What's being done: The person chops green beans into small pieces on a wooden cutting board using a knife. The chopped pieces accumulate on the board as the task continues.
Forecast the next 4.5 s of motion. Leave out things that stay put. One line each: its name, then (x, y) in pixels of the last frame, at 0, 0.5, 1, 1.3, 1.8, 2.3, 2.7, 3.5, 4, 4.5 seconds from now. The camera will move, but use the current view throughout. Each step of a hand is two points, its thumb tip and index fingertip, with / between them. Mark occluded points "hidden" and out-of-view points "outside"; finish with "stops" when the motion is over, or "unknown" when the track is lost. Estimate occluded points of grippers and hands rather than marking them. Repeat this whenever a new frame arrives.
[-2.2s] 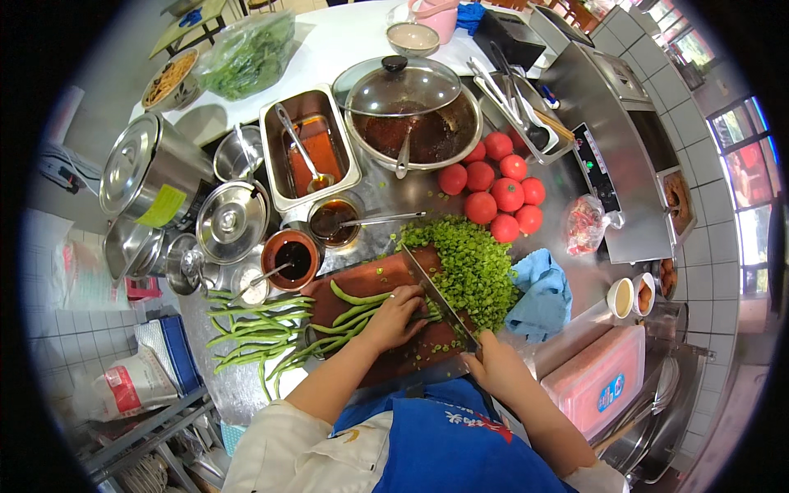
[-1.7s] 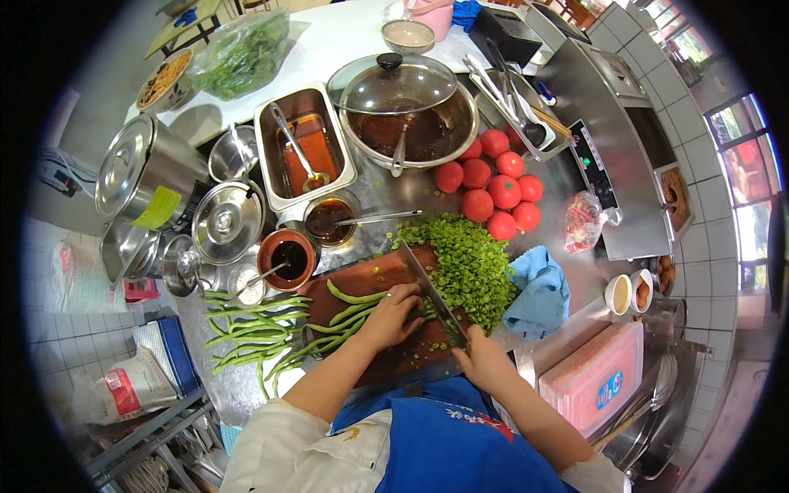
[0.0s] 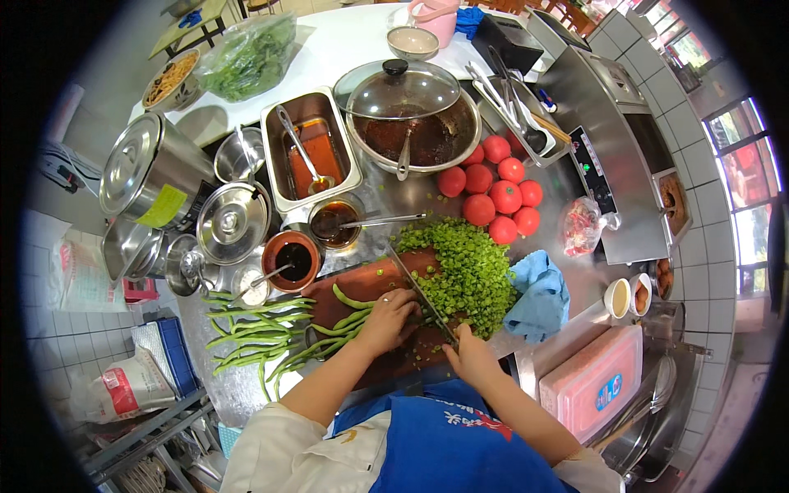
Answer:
steel cleaver: (422, 293) (424, 291) (423, 293) (418, 290) (418, 294) (419, 299) (418, 298) (462, 280) (438, 290) (442, 292)
bunch of long green beans: (357, 323) (356, 322) (355, 322) (356, 322) (352, 323) (353, 323) (354, 323) (352, 328) (376, 324) (376, 324)
left hand: (414, 323)/(416, 308) (414, 326)/(415, 310) (409, 329)/(412, 313) (410, 328)/(413, 314) (407, 328)/(411, 313) (407, 327)/(410, 314) (407, 327)/(410, 314) (407, 336)/(414, 321) (318, 366)/(291, 324) (281, 357)/(261, 308)
right hand: (444, 349)/(459, 338) (442, 346)/(457, 337) (450, 349)/(465, 337) (443, 342)/(457, 332) (447, 350)/(462, 338) (442, 353)/(457, 343) (440, 353)/(455, 342) (476, 333)/(490, 326) (461, 341)/(473, 330) (463, 339)/(474, 329)

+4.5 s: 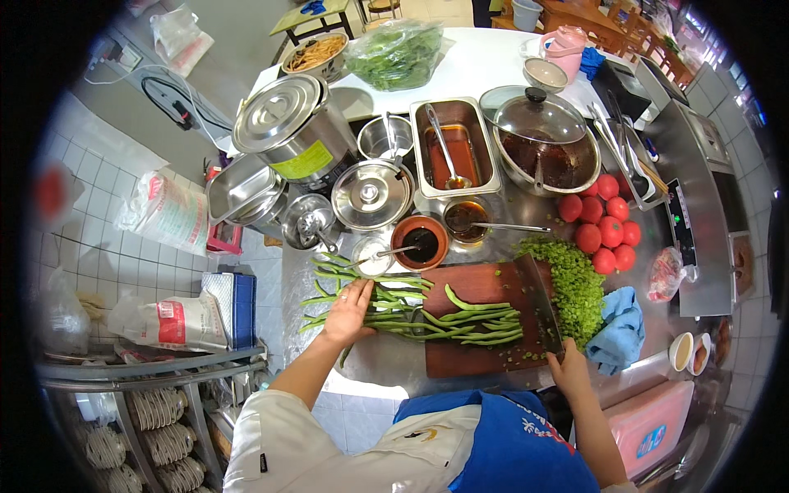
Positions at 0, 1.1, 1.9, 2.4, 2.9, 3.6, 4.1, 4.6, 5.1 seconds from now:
steel cleaver: (541, 307) (538, 306) (523, 302) (544, 294) (539, 295) (536, 297) (536, 297) (543, 303) (548, 300)
bunch of long green beans: (365, 304) (364, 305) (445, 320) hidden hidden hidden hidden hidden hidden
left hand: (373, 333)/(371, 281) (360, 319)/(363, 297) (480, 351)/(491, 292) (515, 337)/(515, 284) (510, 339)/(520, 289) (500, 340)/(504, 327) (507, 349)/(507, 292) (524, 350)/(524, 286) (520, 326)/(526, 288)
right hand: (548, 355)/(560, 348) (546, 355)/(559, 347) (524, 359)/(538, 354) (540, 351)/(554, 349) (542, 351)/(555, 347) (540, 352)/(554, 348) (541, 352)/(554, 349) (544, 352)/(557, 349) (548, 350)/(561, 347)

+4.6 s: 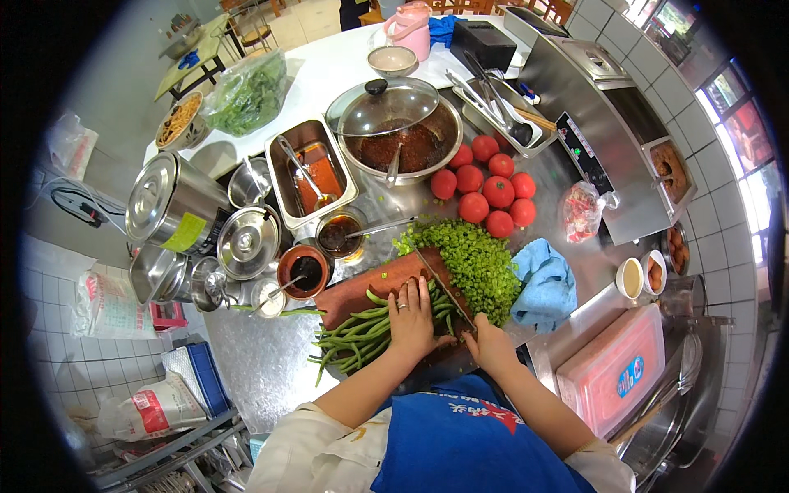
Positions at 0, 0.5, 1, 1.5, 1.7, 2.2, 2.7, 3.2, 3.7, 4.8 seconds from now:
left hand: (446, 337)/(419, 278) (433, 316)/(423, 278) (426, 321)/(415, 280) (429, 315)/(419, 275) (421, 304)/(419, 275) (434, 310)/(420, 272) (431, 322)/(427, 283) (428, 320)/(423, 301) stops

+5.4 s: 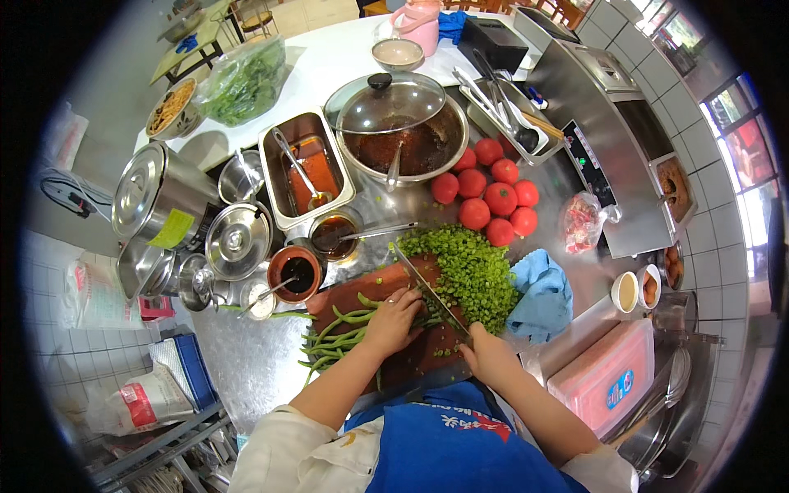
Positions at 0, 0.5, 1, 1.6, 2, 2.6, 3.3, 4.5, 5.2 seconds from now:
steel cleaver: (432, 290) (443, 308) (438, 289) (441, 289) (433, 289) (438, 301) (442, 303) (434, 297) (428, 289)

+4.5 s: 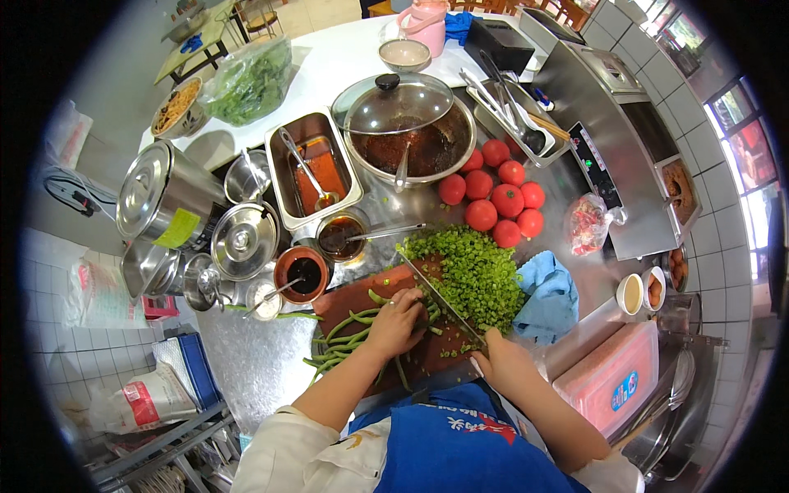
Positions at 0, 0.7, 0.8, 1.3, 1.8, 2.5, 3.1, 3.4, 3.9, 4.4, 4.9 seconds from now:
steel cleaver: (441, 298) (435, 290) (436, 300) (432, 298) (431, 293) (430, 295) (427, 304) (431, 305) (425, 291) (437, 287) (432, 291)
right hand: (471, 355)/(485, 344) (462, 346)/(476, 334) (466, 358)/(480, 345) (460, 353)/(474, 342) (453, 348)/(467, 338) (460, 348)/(474, 336) (456, 355)/(470, 343) (462, 357)/(477, 345) (455, 343)/(469, 333) stops

